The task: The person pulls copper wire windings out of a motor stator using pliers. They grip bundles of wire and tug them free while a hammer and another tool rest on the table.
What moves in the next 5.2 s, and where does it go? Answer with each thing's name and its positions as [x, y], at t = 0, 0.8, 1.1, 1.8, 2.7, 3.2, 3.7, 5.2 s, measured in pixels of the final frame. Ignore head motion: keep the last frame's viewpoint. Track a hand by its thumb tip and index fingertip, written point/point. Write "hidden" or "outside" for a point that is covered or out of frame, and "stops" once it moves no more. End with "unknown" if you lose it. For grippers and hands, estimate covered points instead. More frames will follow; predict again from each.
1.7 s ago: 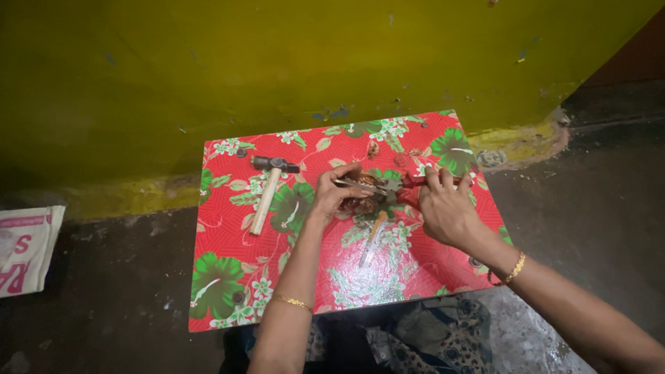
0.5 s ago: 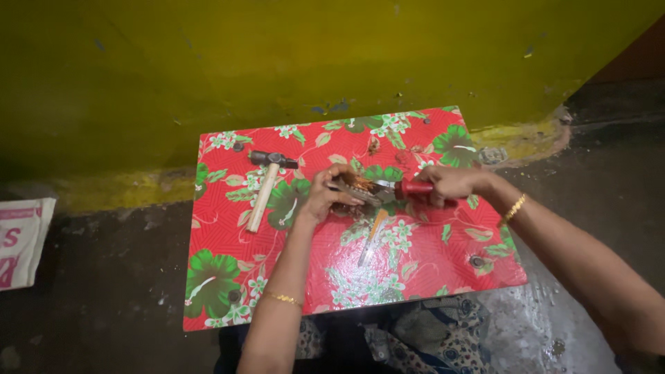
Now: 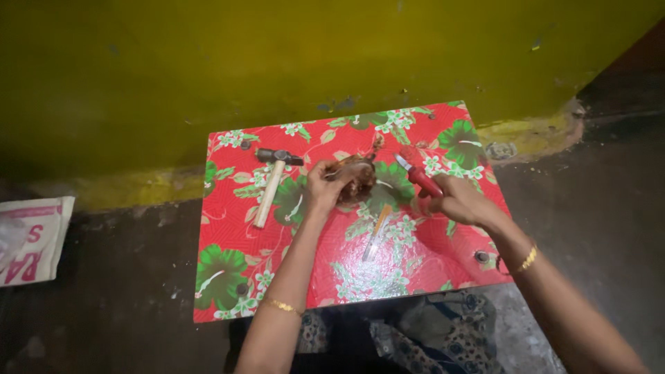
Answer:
red-handled pliers: [421, 180] [412, 212] [410, 208] [402, 219] [382, 197] [387, 203] [387, 203] [380, 202]
left hand: [353, 171]/[341, 166] [353, 171]/[355, 163] [353, 172]/[355, 164] [342, 152]/[342, 150] [338, 153]/[341, 153] stops
right hand: [432, 207]/[428, 201] [439, 233]/[418, 231] [440, 229]/[417, 229] [410, 244]/[399, 240] [389, 220]/[379, 206] [393, 221]/[378, 210] [396, 223]/[381, 206] [371, 215]/[375, 210]

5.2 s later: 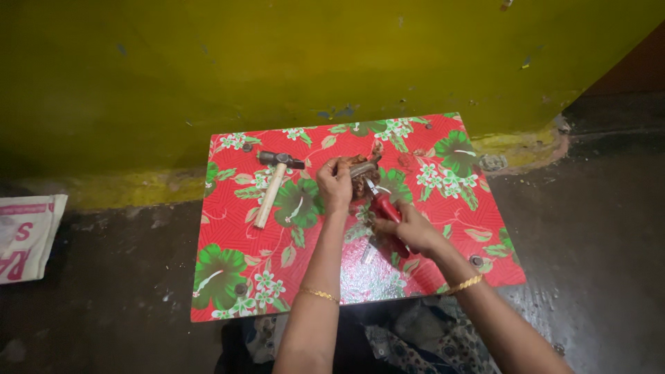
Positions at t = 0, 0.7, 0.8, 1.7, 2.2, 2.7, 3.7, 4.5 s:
right hand: [378, 221]/[381, 216] [373, 231]/[383, 229] [383, 229]/[389, 226] [391, 237]/[389, 222] [387, 238]/[379, 229] [386, 229]/[391, 222] [385, 213]/[389, 214] [393, 226]/[393, 227]

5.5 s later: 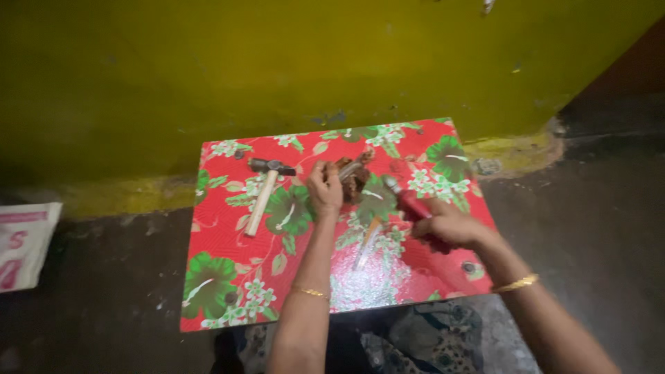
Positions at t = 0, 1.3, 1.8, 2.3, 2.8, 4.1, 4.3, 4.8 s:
red-handled pliers: [414, 206] [394, 195] [383, 203] [379, 208] [393, 208] [382, 213] stops
right hand: [415, 232]/[412, 220] [408, 215]/[406, 215] [392, 222]/[389, 203] [385, 227]/[384, 206] [401, 232]/[391, 224] [381, 235]/[370, 223] [381, 233]/[370, 222] [387, 232]/[381, 225]

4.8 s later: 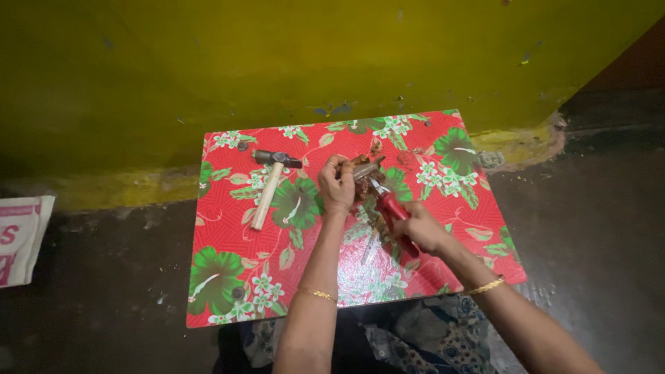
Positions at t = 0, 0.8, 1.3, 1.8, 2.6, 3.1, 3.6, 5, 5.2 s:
red-handled pliers: [393, 211] [396, 209] [400, 214] [391, 220] [394, 217] [383, 210] [402, 185] [397, 214] [398, 214]
motor stator with copper windings: [364, 177] [362, 189] [364, 192] [366, 186] [362, 187] [367, 189] stops
left hand: [347, 162]/[347, 166] [343, 163]/[347, 175] [348, 166]/[353, 174] [346, 166]/[352, 171] [336, 171]/[339, 167] [345, 172]/[348, 176] stops
right hand: [394, 230]/[387, 223] [403, 224]/[392, 218] [418, 227]/[385, 212] [409, 229]/[395, 224] [395, 227]/[388, 220] [391, 240]/[396, 222] [406, 214]/[392, 202] [406, 233]/[390, 226] [406, 233]/[390, 224]

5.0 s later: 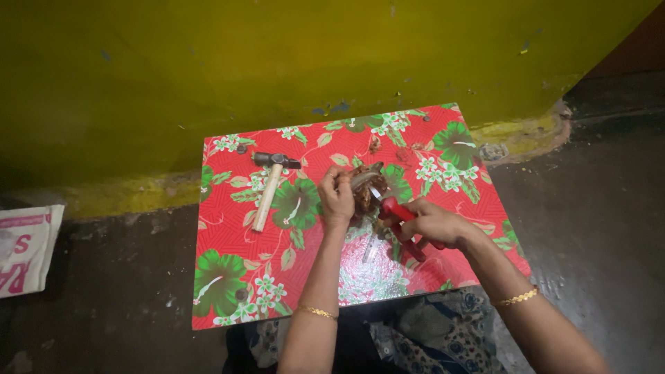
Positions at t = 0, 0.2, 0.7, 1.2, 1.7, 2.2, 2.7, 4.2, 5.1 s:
red-handled pliers: [396, 216] [397, 216] [397, 216] [382, 209] [384, 205] [401, 205] [405, 193] [405, 196] [396, 189]
left hand: [343, 175]/[346, 178] [344, 176]/[348, 177] [344, 175]/[348, 179] [336, 173]/[343, 177] [332, 173]/[337, 186] [331, 169]/[339, 180] [332, 171]/[340, 181] [333, 174]/[340, 183] [327, 174]/[337, 180]
right hand: [405, 235]/[389, 228] [405, 235]/[389, 226] [404, 232]/[390, 224] [389, 231]/[390, 216] [394, 230]/[394, 215] [409, 227]/[401, 209] [425, 220]/[416, 194] [419, 219]/[406, 214] [417, 198]/[398, 191]

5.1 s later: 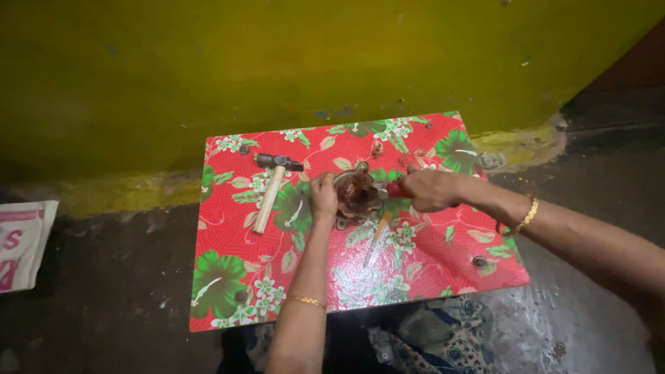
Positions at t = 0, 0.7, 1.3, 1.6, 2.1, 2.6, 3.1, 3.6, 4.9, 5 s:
red-handled pliers: [397, 189] [393, 205] [411, 204] [404, 201] [399, 192] [375, 221] [390, 214] [397, 184] [390, 202] [391, 204]
right hand: [418, 198]/[398, 192] [391, 222]/[387, 217] [411, 225]/[413, 223] [408, 217]/[408, 204] [408, 211]/[407, 209] [371, 228]/[371, 218] [395, 239]/[381, 221] [404, 218]/[399, 186] [399, 229]/[388, 212] [397, 228]/[388, 211]

